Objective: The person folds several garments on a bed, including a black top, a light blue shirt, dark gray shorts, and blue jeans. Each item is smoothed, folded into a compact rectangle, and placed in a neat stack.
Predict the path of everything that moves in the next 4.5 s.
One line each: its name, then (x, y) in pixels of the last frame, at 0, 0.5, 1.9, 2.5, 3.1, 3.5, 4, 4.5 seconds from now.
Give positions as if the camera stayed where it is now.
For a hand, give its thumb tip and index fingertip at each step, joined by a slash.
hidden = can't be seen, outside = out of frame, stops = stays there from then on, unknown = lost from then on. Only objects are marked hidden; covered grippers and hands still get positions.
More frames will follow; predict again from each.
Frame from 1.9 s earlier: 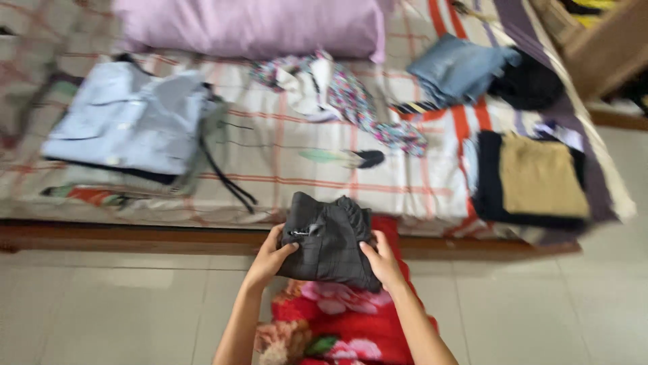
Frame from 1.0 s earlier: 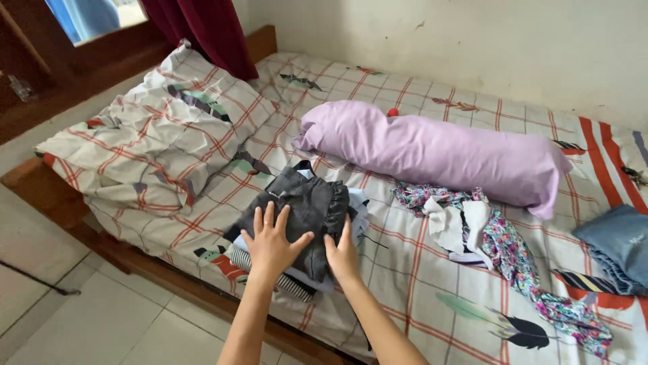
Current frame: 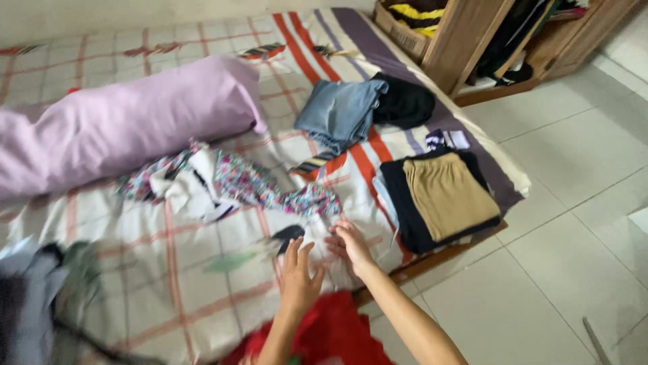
blue ripped jeans: (339, 112) (343, 115) (288, 280) (278, 293) (271, 309) (273, 308) (283, 311) (284, 314)
left hand: (323, 266)/(312, 245) (333, 217)/(329, 205) outside/(73, 353) (264, 311)/(255, 315) (313, 341)/(312, 311) (338, 339)/(333, 314) (396, 342)/(402, 331) (370, 341)/(388, 327)
right hand: (337, 228)/(336, 223) (338, 149)/(342, 140) (444, 232)/(438, 197) (333, 317)/(331, 294) (337, 333)/(334, 337) (379, 334)/(366, 330) (408, 338)/(384, 335) (409, 332)/(403, 330)

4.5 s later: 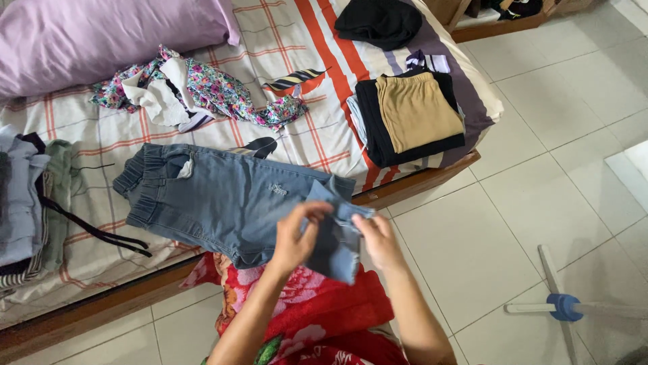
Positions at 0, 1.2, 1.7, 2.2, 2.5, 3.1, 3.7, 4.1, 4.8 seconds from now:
blue ripped jeans: (248, 206) (315, 214) (318, 219) (288, 199) (281, 211) (282, 221) (289, 213) (292, 216) (303, 205)
left hand: (315, 218)/(330, 206) (190, 155)/(152, 145) (151, 250)/(149, 250) unknown
right hand: (352, 216)/(349, 217) (481, 224)/(484, 221) (490, 128)/(488, 126) (343, 52)/(347, 42) (338, 123)/(329, 84) (363, 164)/(368, 163) (381, 178)/(389, 169) (392, 185)/(421, 161) (400, 181)/(392, 172)

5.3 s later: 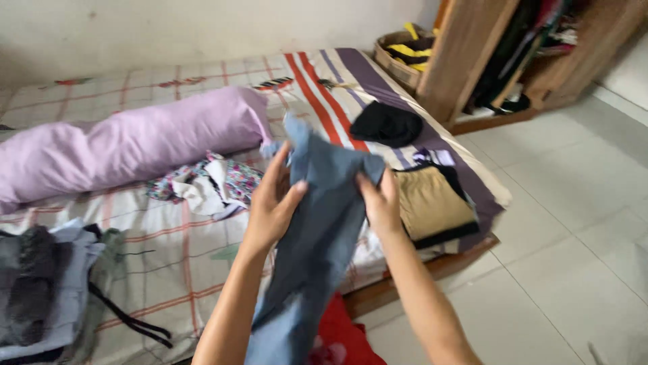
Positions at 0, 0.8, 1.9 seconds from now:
blue ripped jeans: (304, 253) (288, 262) (313, 277)
left hand: (302, 185)/(286, 147) (232, 360)/(223, 356) outside
right hand: (359, 172)/(369, 155) (318, 313)/(325, 314) (360, 298)/(364, 294)

